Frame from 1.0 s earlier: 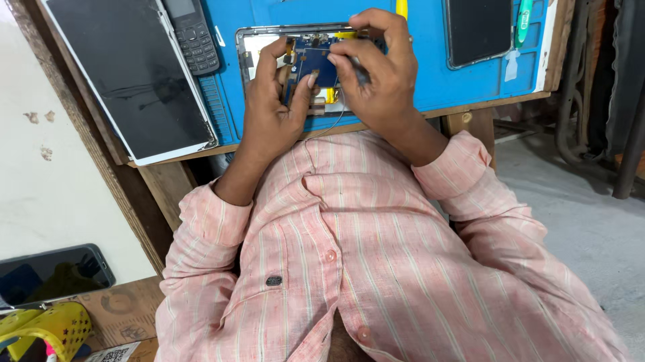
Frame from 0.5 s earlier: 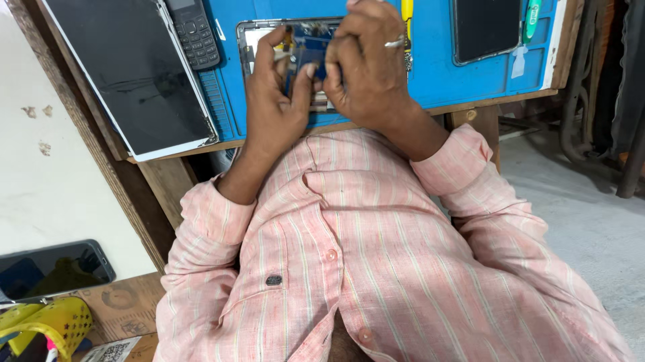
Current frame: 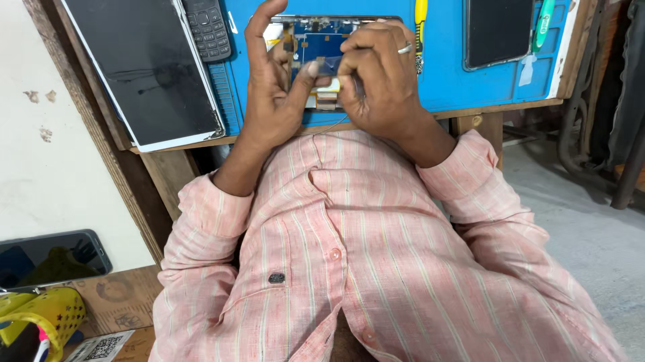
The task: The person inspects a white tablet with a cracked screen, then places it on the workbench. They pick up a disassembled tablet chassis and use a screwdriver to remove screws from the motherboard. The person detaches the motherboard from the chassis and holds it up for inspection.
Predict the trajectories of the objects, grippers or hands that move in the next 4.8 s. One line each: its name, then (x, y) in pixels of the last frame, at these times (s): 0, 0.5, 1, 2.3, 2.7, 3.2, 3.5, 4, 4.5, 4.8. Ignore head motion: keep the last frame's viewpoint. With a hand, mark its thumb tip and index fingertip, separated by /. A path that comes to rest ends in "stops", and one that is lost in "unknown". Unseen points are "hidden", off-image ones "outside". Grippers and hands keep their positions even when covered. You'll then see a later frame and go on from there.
blue tablet motherboard: (319, 48) (321, 46) (326, 38) (325, 39) (324, 36) (324, 35) (324, 36) (321, 36) (322, 41) (322, 43)
clear plastic film: (329, 66) hidden hidden (332, 48) (324, 77) (328, 101) (330, 98) (324, 42) stops
left hand: (316, 66)/(285, 9) (317, 76)/(303, 17) (316, 69)/(306, 17) (295, 49)/(301, 12) (293, 48)/(298, 12) (292, 47)/(295, 9) (292, 48)/(295, 9) (285, 47)/outside (302, 59)/(293, 2) (304, 62)/(296, 4)
right hand: (338, 70)/(347, 67) (340, 50)/(353, 19) (329, 100)/(329, 101) (353, 62)/(358, 36) (345, 76)/(348, 69) (348, 98)/(350, 97) (350, 101)/(352, 102) (351, 69)/(355, 44) (353, 64)/(369, 15) (359, 60)/(370, 21)

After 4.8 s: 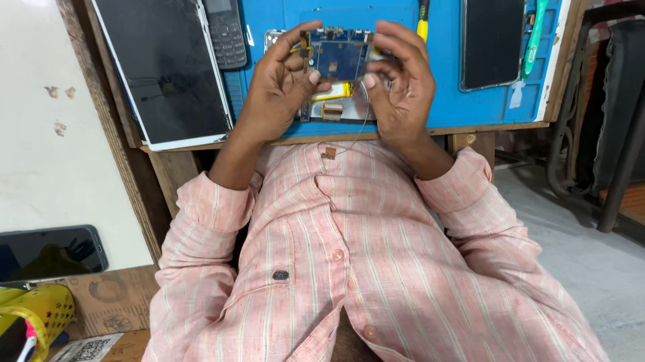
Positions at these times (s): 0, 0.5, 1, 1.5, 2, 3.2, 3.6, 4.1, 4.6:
blue tablet motherboard: (337, 57) (338, 60) (337, 62) (344, 65) (339, 65) (330, 72) stops
clear plastic film: (338, 60) (339, 63) (337, 65) (344, 67) (340, 68) (330, 75) stops
left hand: (319, 73)/(315, 22) (315, 71)/(316, 26) (316, 74)/(317, 25) (318, 78)/(319, 42) (316, 67)/(321, 34) (322, 80)/(329, 44) stops
right hand: (370, 74)/(381, 40) (380, 62)/(403, 14) (360, 76)/(380, 15) (364, 75)/(378, 35) (358, 71)/(374, 24) (336, 57)/(342, 48) (339, 55)/(345, 50) stops

